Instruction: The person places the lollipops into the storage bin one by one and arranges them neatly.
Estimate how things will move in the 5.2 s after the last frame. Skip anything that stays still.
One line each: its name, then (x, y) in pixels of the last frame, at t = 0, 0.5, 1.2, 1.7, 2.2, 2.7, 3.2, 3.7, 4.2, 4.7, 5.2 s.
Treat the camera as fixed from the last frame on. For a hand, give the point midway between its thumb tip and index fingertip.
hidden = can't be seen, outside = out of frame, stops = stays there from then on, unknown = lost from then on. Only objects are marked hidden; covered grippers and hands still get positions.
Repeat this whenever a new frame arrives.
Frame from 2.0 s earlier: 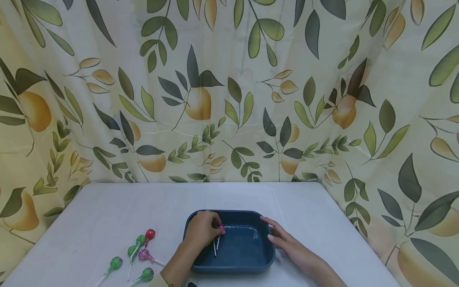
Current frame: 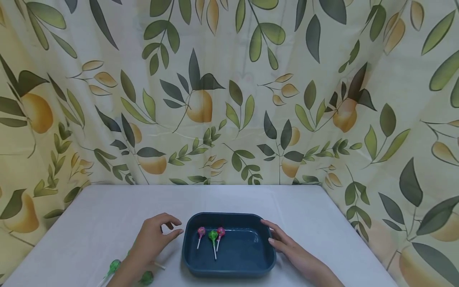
green lollipop: (114, 268) (114, 268) (114, 268) (114, 268) (113, 270) (114, 269) (112, 261) (127, 246) (144, 239) (165, 230) (176, 225)
left hand: (191, 227) (164, 237) (127, 255) (125, 264) (126, 266) (127, 266) (125, 256) (139, 243) (156, 236) (176, 228) (187, 222)

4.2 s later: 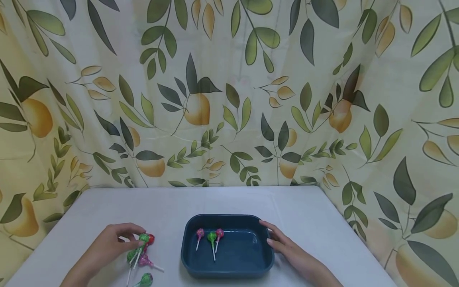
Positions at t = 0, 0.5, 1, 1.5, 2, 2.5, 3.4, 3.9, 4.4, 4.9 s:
green lollipop: (143, 241) (164, 232) (175, 226) (185, 223) (200, 223) (208, 224) (227, 229) stops
left hand: (155, 238) (175, 230) (185, 224) (195, 219) (210, 220) (219, 220) (237, 226) stops

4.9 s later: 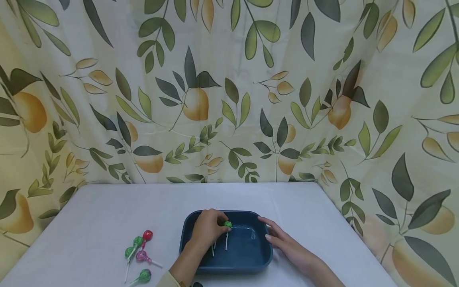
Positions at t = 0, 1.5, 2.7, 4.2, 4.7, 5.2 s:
left hand: (237, 226) (236, 228) (237, 224) (193, 220) (175, 227) (160, 233)

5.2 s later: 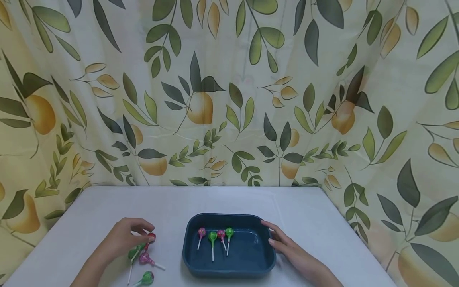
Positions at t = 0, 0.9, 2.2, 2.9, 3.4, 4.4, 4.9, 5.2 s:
green lollipop: (141, 246) (140, 244) (141, 235) (145, 225) (154, 221) (179, 215) (193, 218) (200, 220)
left hand: (163, 235) (154, 242) (152, 233) (156, 224) (165, 220) (190, 214) (204, 216) (212, 218)

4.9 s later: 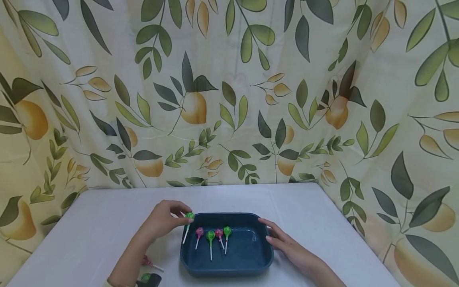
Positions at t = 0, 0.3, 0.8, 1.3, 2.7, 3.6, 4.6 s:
green lollipop: (189, 218) (196, 220) (208, 221) (221, 224) (237, 230) (237, 230) (241, 232)
left hand: (200, 216) (208, 217) (220, 218) (232, 222) (248, 227) stops

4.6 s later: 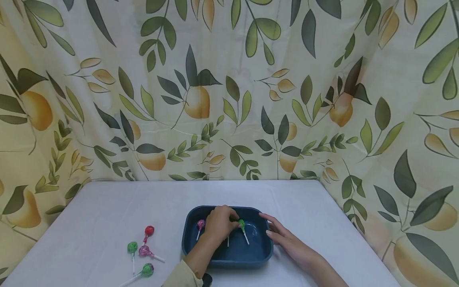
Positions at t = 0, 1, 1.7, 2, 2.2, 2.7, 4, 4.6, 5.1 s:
left hand: (248, 221) (248, 223) (247, 221) (247, 221) (246, 221) (245, 221) (208, 220) (183, 212) (163, 221)

